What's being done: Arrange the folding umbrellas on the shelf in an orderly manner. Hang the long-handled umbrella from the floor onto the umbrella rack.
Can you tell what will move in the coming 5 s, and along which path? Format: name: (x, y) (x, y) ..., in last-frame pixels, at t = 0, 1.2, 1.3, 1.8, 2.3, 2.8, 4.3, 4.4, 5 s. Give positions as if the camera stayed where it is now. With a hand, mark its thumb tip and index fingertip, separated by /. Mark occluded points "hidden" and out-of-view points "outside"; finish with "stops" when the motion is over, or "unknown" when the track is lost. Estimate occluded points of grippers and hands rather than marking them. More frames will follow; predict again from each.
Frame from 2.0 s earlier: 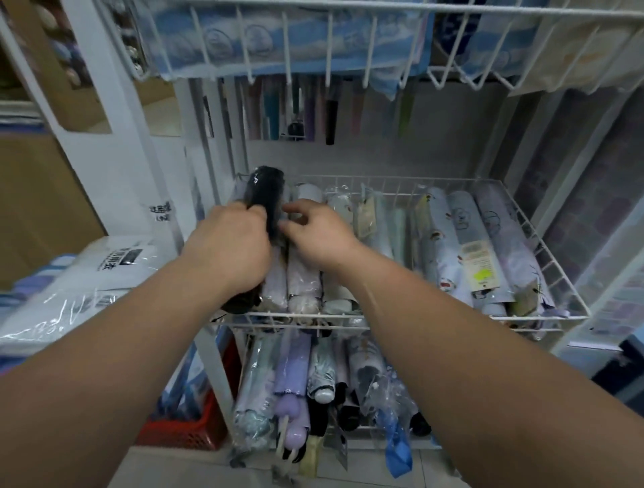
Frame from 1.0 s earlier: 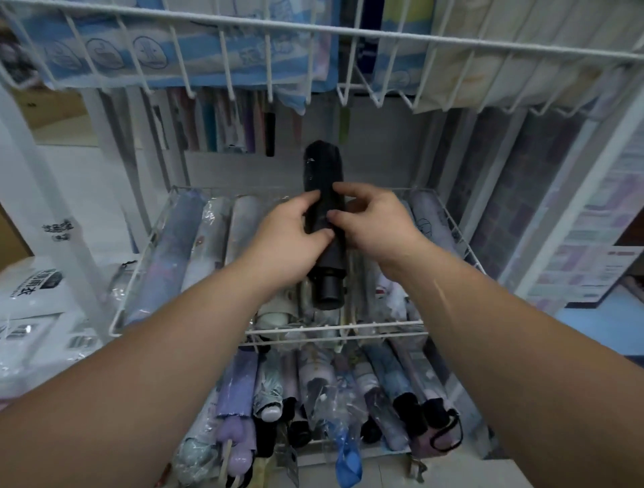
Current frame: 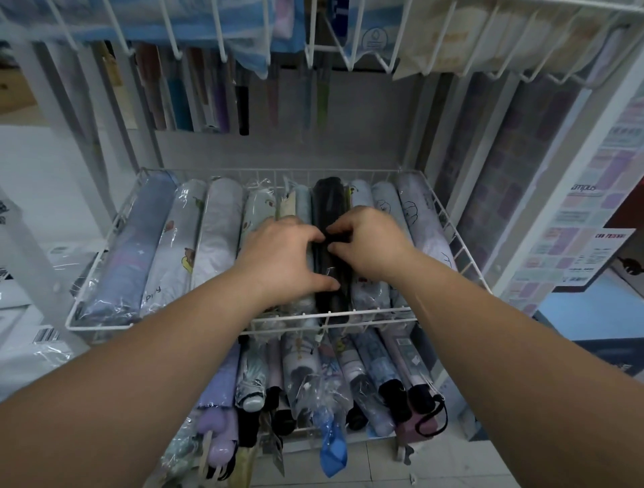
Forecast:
left hand: (345, 287)/(325, 235) (499, 330)/(477, 290) (558, 371)/(535, 328) outside outside outside unknown
right hand: (330, 243)/(325, 227) (517, 314)/(501, 288) (579, 361)/(559, 336) outside outside outside unknown

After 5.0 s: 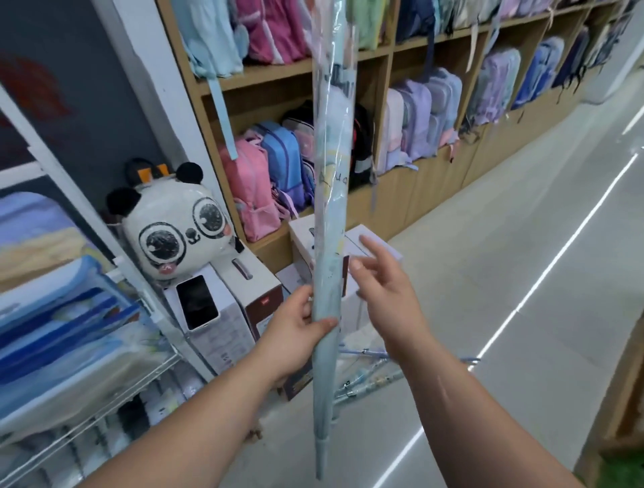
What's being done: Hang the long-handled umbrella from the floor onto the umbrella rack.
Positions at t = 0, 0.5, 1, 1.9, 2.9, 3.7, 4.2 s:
mint green long-handled umbrella: (330, 206) (87, 25) outside hidden hidden outside outside
left hand: (333, 319)/(331, 294) (195, 159)/(186, 133) (41, 24)/outside outside outside outside outside
right hand: (350, 261)/(357, 235) (202, 242)/(193, 204) (47, 79)/(30, 23) outside outside outside outside

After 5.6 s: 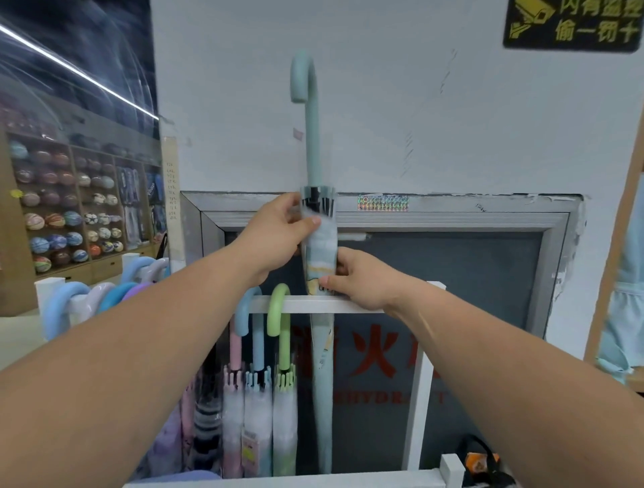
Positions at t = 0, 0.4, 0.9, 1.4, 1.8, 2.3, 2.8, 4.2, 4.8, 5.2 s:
mint green long-handled umbrella: (321, 282) (317, 299) (317, 342) (325, 379) (313, 410) (309, 441) (322, 430) stops
left hand: (314, 220)/(317, 206) (321, 250)/(323, 232) (311, 251)/(313, 223) (336, 233)/(328, 208) (327, 282)/(325, 256) (328, 328)/(322, 267) (326, 331)/(302, 257) unknown
right hand: (319, 279)/(312, 266) (336, 207)/(332, 209) (311, 245)/(305, 240) (313, 288)/(318, 289) (330, 286)/(326, 273) (322, 297)/(315, 281) (316, 306)/(312, 286) unknown

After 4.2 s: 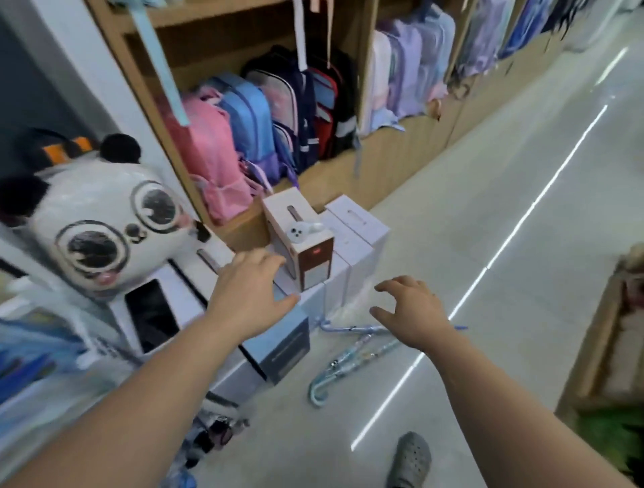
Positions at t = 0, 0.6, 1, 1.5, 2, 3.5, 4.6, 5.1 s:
lavender-blue long-handled umbrella: (380, 329) (380, 329) (380, 329) (380, 329) (390, 332) (483, 198) (324, 193) outside
left hand: (300, 294)/(282, 258) (410, 294)/(392, 281) (399, 293)/(389, 288) (390, 326)/(380, 320) (386, 333)/(374, 323) (472, 164)/(463, 174) (359, 113)/(330, 85) (218, 298)/(161, 254)
right hand: (371, 307)/(376, 287) (450, 291)/(448, 284) (438, 288)/(438, 285) (407, 320)/(405, 316) (400, 326)/(399, 324) (508, 198)/(511, 189) (389, 236)/(380, 224) (59, 61)/(17, 23)

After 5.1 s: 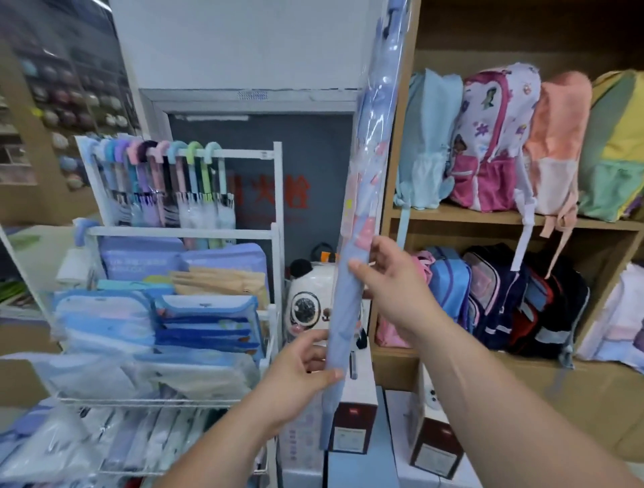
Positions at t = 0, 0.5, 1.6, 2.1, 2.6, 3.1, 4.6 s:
lavender-blue long-handled umbrella: (360, 206) (295, 96) outside outside outside (219, 7) (240, 101)
left hand: (341, 373)/(334, 334) (302, 247)/(301, 227) (215, 137)/(216, 110) (232, 112)/(231, 84) (230, 102)/(227, 74) (230, 126)/(239, 109) (241, 127)/(239, 114)
right hand: (352, 261)/(349, 251) (295, 196)/(298, 161) (215, 105)/(225, 70) (230, 80)/(238, 39) (225, 68)/(228, 28) (229, 98)/(233, 66) (237, 107)/(234, 102)

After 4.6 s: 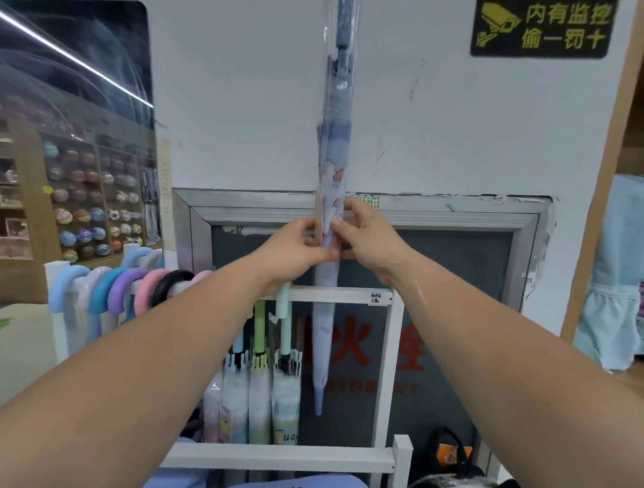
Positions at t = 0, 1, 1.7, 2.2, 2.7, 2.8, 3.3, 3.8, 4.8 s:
lavender-blue long-handled umbrella: (330, 206) (330, 267) (325, 320) (318, 353) (317, 368) (319, 373) (311, 420) (310, 430) (316, 351)
left hand: (340, 252)/(330, 227) (332, 252)/(334, 231) (329, 232)/(328, 216) (327, 268)/(329, 258) (327, 278)/(327, 265) (318, 267)/(320, 250) (311, 247)/(322, 248) (319, 280)/(323, 280) (349, 421)/(343, 367)
right hand: (334, 220)/(327, 211) (333, 209)/(337, 206) (320, 270)/(327, 264) (338, 179)/(336, 183) (327, 211)/(331, 202) (325, 218)/(330, 206) (303, 278)/(309, 268) (307, 311)/(317, 288) (425, 445)/(436, 399)

